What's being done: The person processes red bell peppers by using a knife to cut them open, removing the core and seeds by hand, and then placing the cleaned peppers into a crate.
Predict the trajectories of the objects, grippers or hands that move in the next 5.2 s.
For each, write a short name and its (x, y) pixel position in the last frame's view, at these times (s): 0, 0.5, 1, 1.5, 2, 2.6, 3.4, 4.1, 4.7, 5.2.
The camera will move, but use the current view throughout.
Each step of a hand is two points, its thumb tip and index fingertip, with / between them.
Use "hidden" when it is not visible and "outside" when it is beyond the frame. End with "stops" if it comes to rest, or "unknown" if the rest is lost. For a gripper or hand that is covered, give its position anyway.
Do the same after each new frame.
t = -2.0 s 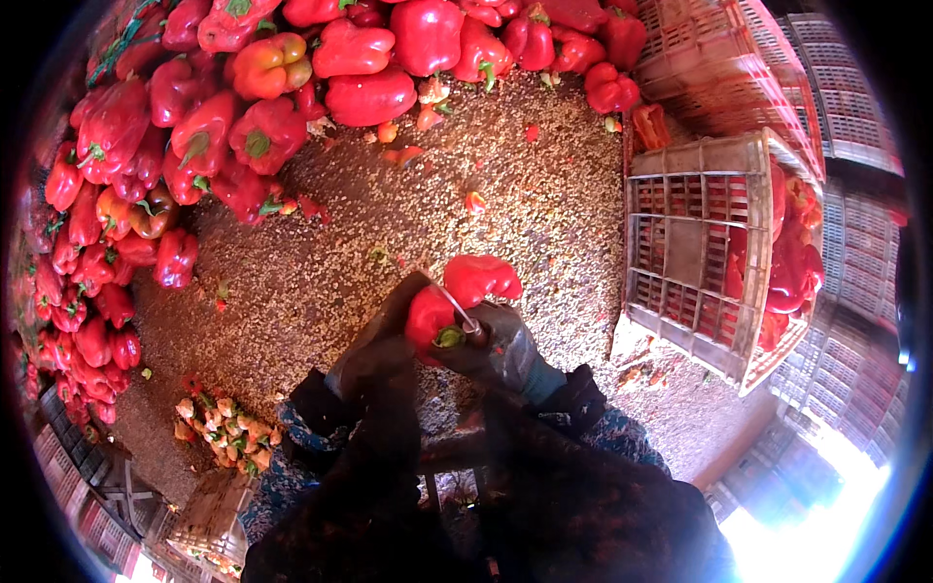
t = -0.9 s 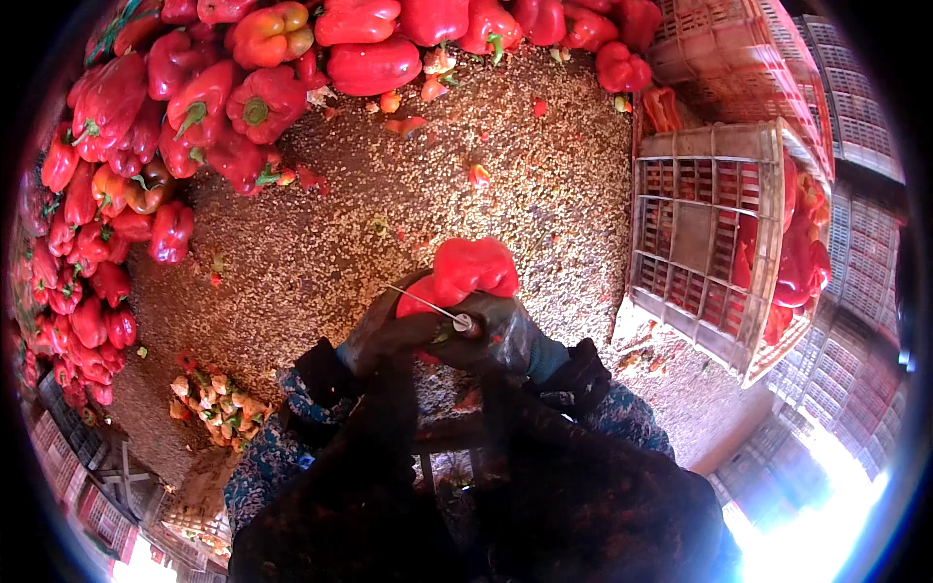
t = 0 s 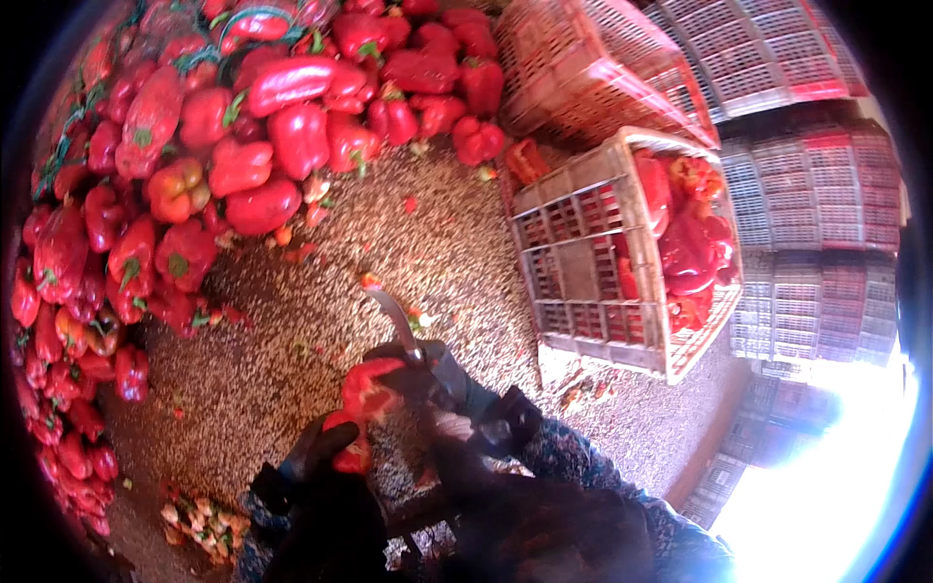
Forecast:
curved knife: (399, 324) (773, 267) (376, 403) (457, 240) (511, 140) (475, 203) (364, 282) (339, 304) (340, 323) (379, 338)
split red bell pepper: (354, 423) (316, 399) (377, 448) (762, 227) hidden hidden hidden hidden hidden hidden
small red bell pepper: (477, 140) (477, 140) (477, 140) (477, 140) (477, 140) (408, 232) (329, 325) (312, 307) (314, 304) (321, 307)
left hand: (359, 436)/(362, 422) (338, 411)/(308, 369) (368, 410)/(399, 402) (365, 403)/(369, 376) (368, 397)/(370, 394) (334, 399)/(342, 378) (333, 354)/(306, 318) (305, 313)/(296, 304) (298, 298)/(296, 300) (309, 306)/(295, 300)
right hand: (391, 378)/(374, 357) (747, 286)/(765, 257) (377, 432)/(351, 396) (769, 246)/(788, 228) (496, 161)/(502, 144) (456, 221)/(455, 204) (359, 310)/(357, 320) (352, 335)/(349, 317) (353, 361)/(351, 344) (392, 361)/(401, 359)

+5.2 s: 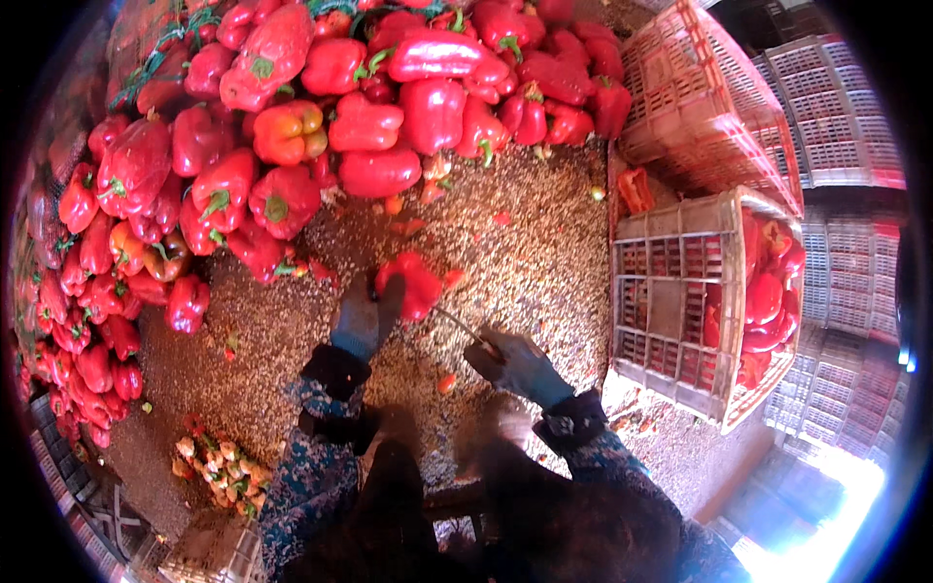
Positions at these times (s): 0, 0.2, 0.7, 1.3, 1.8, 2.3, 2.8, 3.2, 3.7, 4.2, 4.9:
curved knife: (462, 328) (455, 322) (437, 307) (495, 283) (453, 313) (443, 326) (463, 326) (440, 346) (454, 375) (521, 293) (479, 306)
small red bell pepper: (410, 286) (414, 294) (425, 350) (405, 325) (436, 332) (437, 345) (434, 369) (426, 369) (430, 401) (381, 326) (398, 341)
left hand: (399, 282)/(382, 274) (416, 288)/(399, 274) (420, 354)/(405, 320) (410, 343)/(381, 300) (440, 368)/(423, 328) (442, 376)/(423, 334) (460, 389)/(435, 338) (443, 381)/(420, 337) (446, 417)/(444, 380) (384, 349)/(389, 312) (353, 349)/(396, 318)
right hand: (472, 353)/(478, 353) (451, 302)/(462, 258) (441, 351)/(439, 308) (492, 310)/(473, 309) (434, 356)/(439, 365) (429, 376)/(430, 373) (435, 374)/(429, 371) (426, 399)/(424, 388) (441, 423)/(435, 417) (500, 323)/(511, 292) (453, 356)/(452, 326)

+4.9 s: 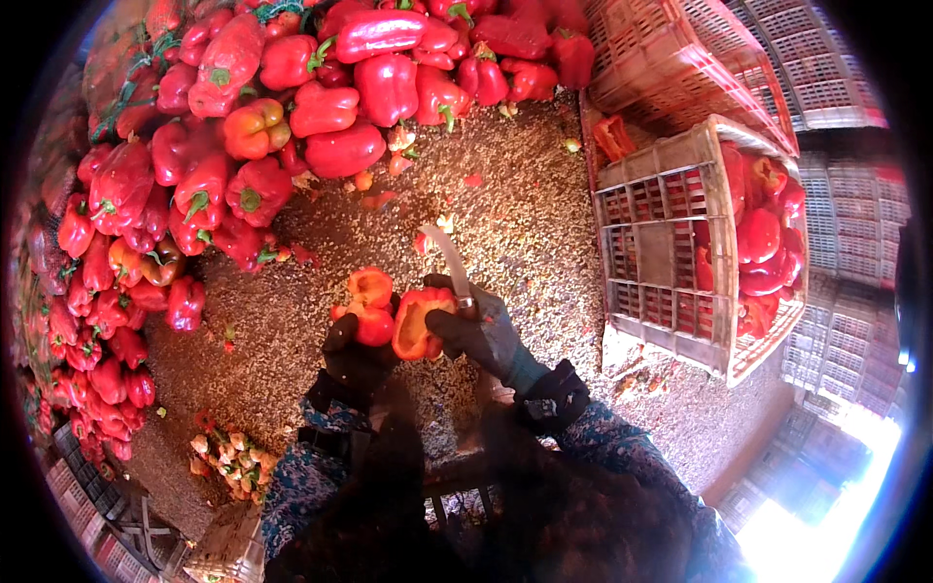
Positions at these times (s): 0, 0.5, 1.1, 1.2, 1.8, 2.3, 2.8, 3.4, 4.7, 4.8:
curved knife: (455, 268) (467, 286) (488, 318) (519, 321) (665, 336) (501, 263) (419, 182) hidden hidden hidden
small red bell pepper: (382, 312) (365, 320) (440, 396) (525, 373) hidden hidden hidden hidden hidden hidden
orange-red bell pepper: (255, 128) (255, 128) (255, 128) (255, 128) (255, 128) (255, 128) (269, 132) (339, 314) (403, 327) (407, 324)
left hand: (336, 323)/(379, 290) (355, 339)/(375, 316) (433, 413)/(456, 368) (462, 418)/(482, 365) (333, 324)/(356, 300) (283, 143)/(257, 110) (268, 158)/(248, 123) (364, 357)/(381, 261) (429, 349)/(406, 305) (435, 348)/(411, 299)
right hand: (432, 320)/(432, 292) (812, 302)/(833, 291) (478, 379)/(479, 353) (573, 373)/(570, 341) (648, 370)/(660, 337) (499, 308)/(492, 273) (398, 226)/(399, 213) (423, 295)/(418, 321) (465, 333)/(461, 288) (468, 336)/(465, 289)

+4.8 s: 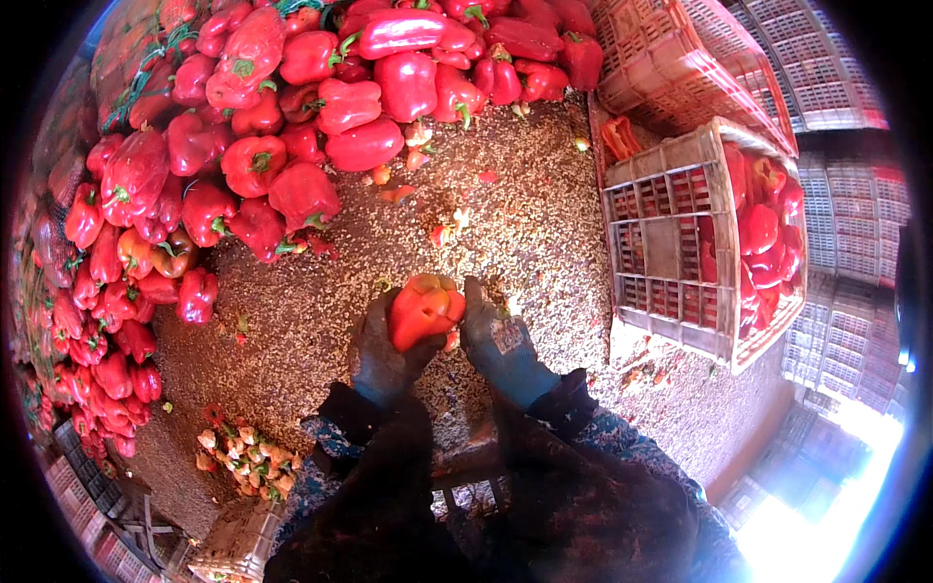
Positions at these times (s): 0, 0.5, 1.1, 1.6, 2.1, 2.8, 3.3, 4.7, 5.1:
curved knife: hidden (488, 290) hidden hidden (577, 220) (566, 225) (557, 228) (403, 293) (415, 286)
orange-red bell pepper: (426, 312) (445, 337) (364, 286) (364, 286) (364, 286) (364, 286) (364, 286) (385, 287) (386, 282)
orange pepper scraps: hidden (481, 264) (481, 264) (497, 232) (514, 199) (471, 250) (478, 200) hidden hidden
left hand: (450, 337)/(425, 290) (449, 363)/(429, 305) (375, 330)/(373, 288) (495, 206)/(523, 172) (494, 200)/(501, 182) (460, 231)/(485, 228) (463, 177)/(486, 176) (379, 284)/(365, 272) (386, 274)/(371, 264)
right hand: (478, 327)/(475, 281) (498, 311)/(497, 292) (521, 220)/(541, 196) (506, 258)/(530, 228) (537, 244)/(556, 216) (499, 242)/(514, 198) (545, 250)/(539, 241) (426, 321)/(426, 304) (432, 314)/(437, 303)

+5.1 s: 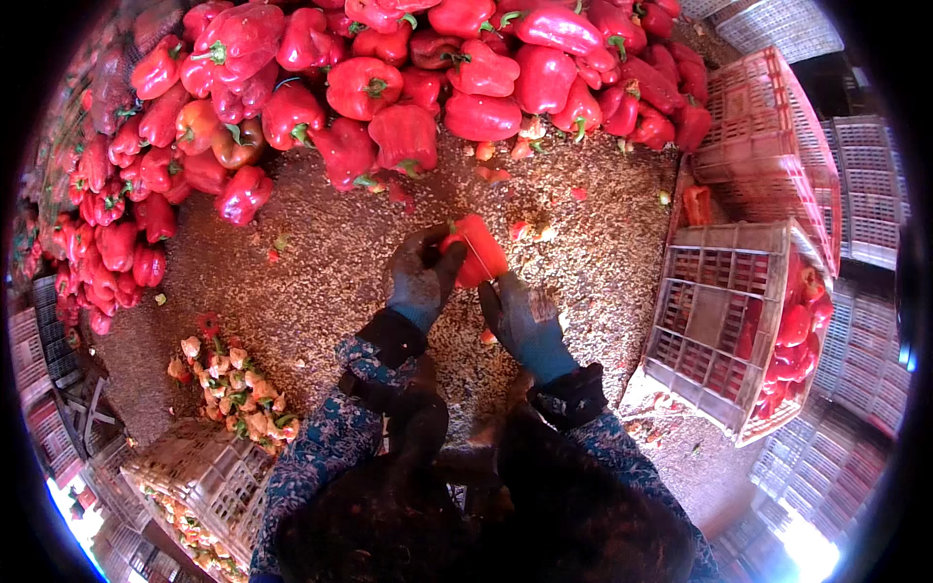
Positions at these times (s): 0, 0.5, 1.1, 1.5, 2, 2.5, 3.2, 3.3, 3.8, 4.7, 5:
curved knife: (483, 268) (545, 271) (558, 266) (566, 262) (576, 257) (542, 286) (500, 305) (514, 303) (582, 284) (592, 303) (614, 281)
orange-red bell pepper: (474, 251) (474, 249) (487, 248) (491, 265) (502, 271) (524, 299) (499, 318) (481, 320) (480, 339) (421, 334) (402, 315)
left hand: (460, 246)/(446, 231) (476, 252)/(448, 232) (483, 268)/(459, 224) (488, 295)/(471, 241) (498, 322)/(478, 255) (500, 336)/(491, 277) (475, 320)/(494, 319) (469, 319)/(493, 323) (464, 353)/(483, 361) (439, 331)/(426, 301) (488, 330)/(478, 273)
right hand: (489, 301)/(498, 294) (523, 305)/(539, 283) (502, 277)/(513, 237) (499, 293)/(512, 241) (538, 282)/(538, 275) (501, 322)/(510, 318) (476, 352)/(476, 325) (480, 348)/(478, 322) (565, 309)/(558, 294) (589, 302)/(599, 279) (575, 304)/(574, 292)

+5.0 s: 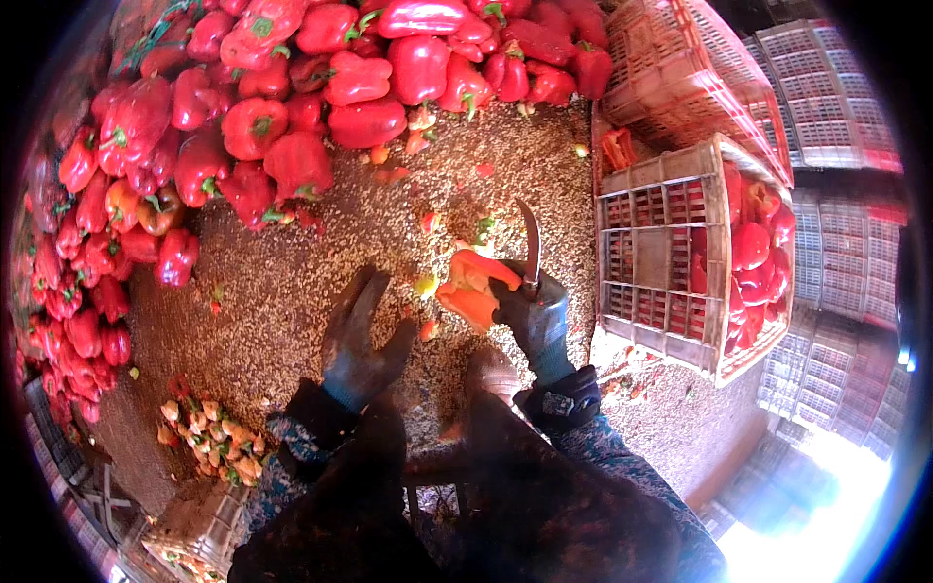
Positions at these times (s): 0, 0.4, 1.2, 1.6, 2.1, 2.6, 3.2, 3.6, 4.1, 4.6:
curved knife: (532, 248) (475, 279) (786, 318) hidden hidden hidden hidden hidden hidden hidden
orange-red bell pepper: (330, 335) (298, 315) (297, 314) (319, 307) (493, 358) hidden hidden hidden hidden hidden
dark red bell pepper: (176, 257) (176, 257) (176, 257) (176, 257) (176, 257) (176, 257) (176, 257) (176, 257) (187, 248) (261, 246)
left hand: (414, 329)/(389, 276) (425, 323)/(413, 267) (314, 318)/(278, 283) (322, 312)/(325, 286) (437, 320)/(467, 321) (505, 288)/(514, 254) (302, 364)/(276, 346) (408, 307)/(414, 293) (211, 266)/(188, 240) (262, 260)/(241, 221)
right hand: (496, 282)/(495, 269) (452, 313)/(450, 303) (773, 315)/(796, 293) (576, 363)/(603, 303) (493, 377)/(506, 315) (761, 346)/(761, 340) (756, 342)/(762, 332) (763, 313)/(766, 308) (751, 305)/(756, 299) (774, 312)/(779, 300)

